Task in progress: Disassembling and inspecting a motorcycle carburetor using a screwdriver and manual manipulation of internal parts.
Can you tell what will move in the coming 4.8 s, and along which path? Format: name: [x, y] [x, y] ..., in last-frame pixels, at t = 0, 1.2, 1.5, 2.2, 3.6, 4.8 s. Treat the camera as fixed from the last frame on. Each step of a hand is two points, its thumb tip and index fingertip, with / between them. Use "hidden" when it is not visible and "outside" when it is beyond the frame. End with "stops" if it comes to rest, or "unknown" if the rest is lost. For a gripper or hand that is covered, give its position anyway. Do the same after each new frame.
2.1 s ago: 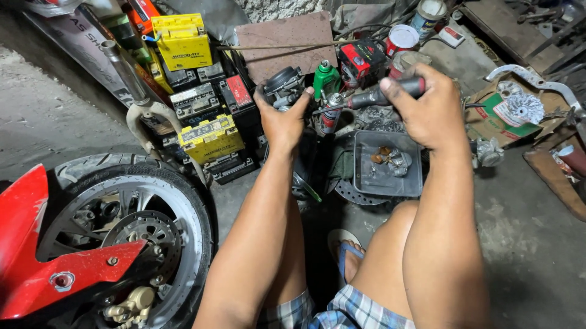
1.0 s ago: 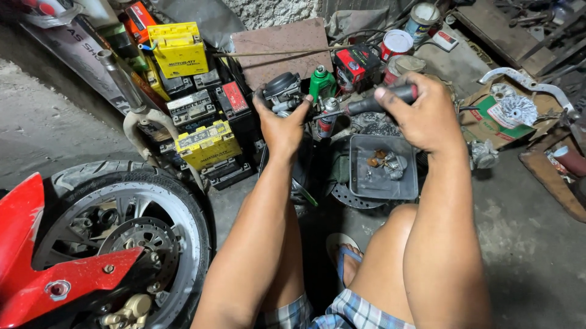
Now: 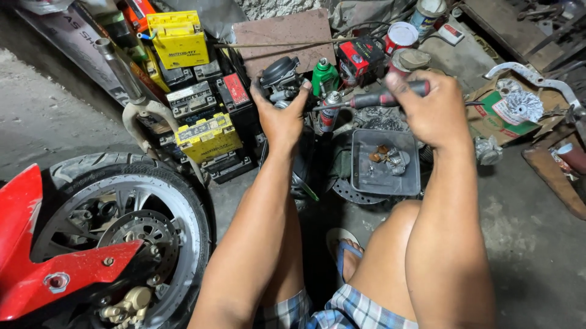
metal carburetor body: [281, 80] [283, 77] [286, 76] [293, 78] [349, 108] [384, 115]
black and red screwdriver: [375, 99] [350, 150] [332, 166] [331, 174] hidden hidden
left hand: [310, 86]/[261, 74] [297, 78]/[260, 77] [302, 78]/[265, 73] [324, 90]/[275, 67] [332, 83]/[341, 98] [376, 110]/[355, 125]
right hand: [390, 81]/[396, 101] [343, 156]/[351, 143] [325, 156]/[336, 153] [328, 150]/[334, 150] [365, 115]/[373, 98] [407, 140]/[410, 137]

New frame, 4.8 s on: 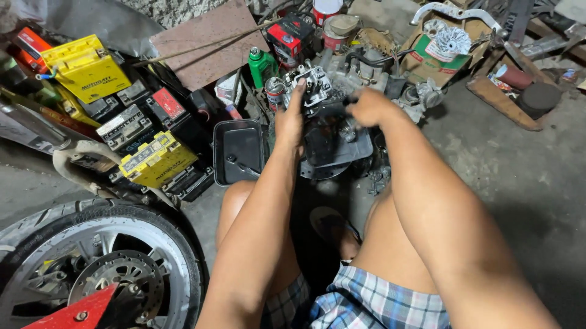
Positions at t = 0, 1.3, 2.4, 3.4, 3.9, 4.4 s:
metal carburetor body: [311, 89] [299, 88] [292, 89] [319, 114] [327, 122] [324, 121]
left hand: [297, 86]/[291, 106] [288, 91]/[287, 106] [282, 88]/[284, 106] [328, 107]/[286, 111] [345, 132]/[303, 109] [337, 136]/[310, 108]
right hand: [347, 106]/[350, 102] [341, 100]/[343, 108] [332, 134]/[339, 134] [348, 84]/[350, 86] [339, 80]/[338, 78] [329, 74]/[330, 66]

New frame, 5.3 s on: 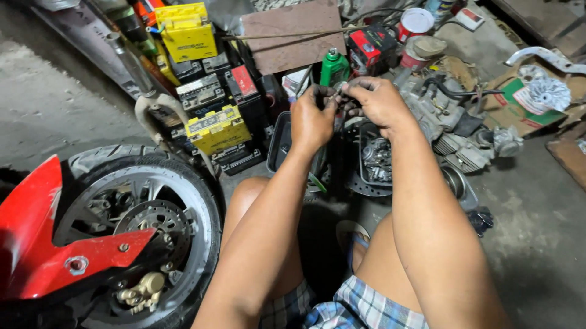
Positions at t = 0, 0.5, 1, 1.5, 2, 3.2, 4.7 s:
small metal wrench: hidden hidden hidden [326, 141] [321, 137] [326, 130] [317, 150]
left hand: [338, 98]/[334, 92] [291, 101]/[291, 97] [282, 107]/[280, 102] [269, 105]/[270, 108] [272, 104]/[273, 107] [276, 99]/[277, 99] [278, 100]/[274, 98]
right hand: [342, 88]/[341, 93] [309, 174]/[310, 163] [314, 155]/[318, 139] [318, 138]/[317, 135] [315, 134]/[315, 133] [318, 129]/[316, 127] [320, 160]/[322, 152]

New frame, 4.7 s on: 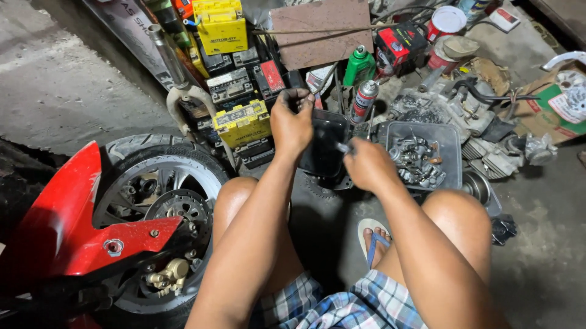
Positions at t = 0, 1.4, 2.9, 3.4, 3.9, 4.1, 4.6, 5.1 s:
metal carburetor body: [410, 155] [421, 157] [432, 135] [424, 119] [420, 117] [415, 112] [406, 107] [403, 103]
small metal wrench: [344, 148] [325, 158] stops
left hand: [310, 96]/[306, 94] [407, 177]/[413, 138] [430, 134]/[410, 119] [415, 115]/[402, 110] [416, 111]/[398, 107] [415, 111]/[396, 103] [408, 114]/[387, 102] [407, 112]/[385, 100]
right hand: [347, 159]/[349, 150] [451, 138]/[455, 127] [478, 121]/[478, 111] [460, 121]/[457, 113] [446, 120]/[442, 112] [434, 128]/[434, 122] [426, 114]/[433, 118] [432, 106]/[430, 129]

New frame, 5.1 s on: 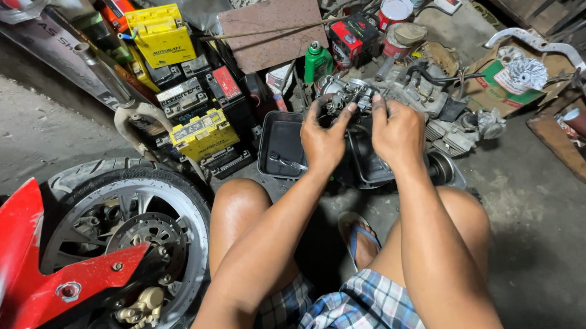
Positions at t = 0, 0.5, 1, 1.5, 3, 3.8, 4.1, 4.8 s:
metal carburetor body: [351, 99] [348, 96] [344, 95] [344, 94] [340, 99] [340, 96] [338, 94] [353, 84]
left hand: [356, 108]/[334, 97] [350, 105]/[328, 96] [350, 104]/[325, 96] [347, 103]/[324, 92] [341, 103]/[317, 94] [334, 97]/[315, 92] [322, 91]/[313, 95] [324, 90]/[321, 92]
right hand: [379, 99]/[381, 121] [375, 96]/[377, 111] [370, 99]/[371, 111] [382, 92]/[374, 117] [361, 99]/[364, 108] [364, 96]/[374, 77] [331, 126]/[355, 71] [344, 114]/[372, 54]

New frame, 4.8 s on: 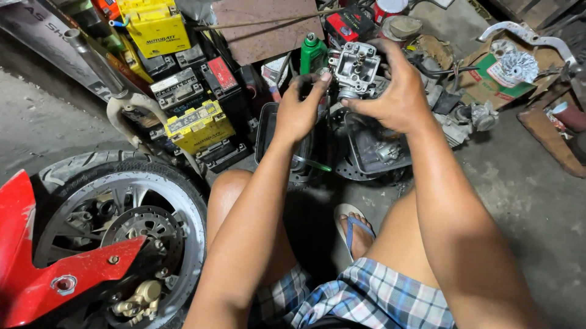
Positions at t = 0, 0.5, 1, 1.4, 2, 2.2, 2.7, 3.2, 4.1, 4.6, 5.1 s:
metal carburetor body: [354, 70] [364, 72] [346, 86] [336, 87] [326, 87] [319, 87] [318, 86] stops
orange carburetor float: hidden hidden hidden [392, 128] [386, 125] [385, 125] [385, 121] [383, 118] [363, 129] stops
metal carburetor float bowl: [388, 151] [388, 151] [388, 151] [388, 151] [388, 151] [388, 151] [388, 151] [388, 151] [378, 155] [386, 140] [376, 147]
left hand: [326, 76]/[322, 80] [329, 71]/[328, 93] [342, 61]/[331, 71] [325, 76]/[325, 92] [316, 75]/[313, 97] [312, 75]/[305, 97] [310, 66]/[300, 94] stops
right hand: [345, 102]/[374, 40] [354, 104]/[385, 40] [344, 123]/[360, 58] [366, 74]/[383, 35] [385, 132]/[393, 130] [389, 128]/[393, 124] [390, 119]/[388, 111] [385, 114]/[385, 107] [370, 156]/[385, 142] [373, 130]/[395, 124] [382, 143]/[387, 139]

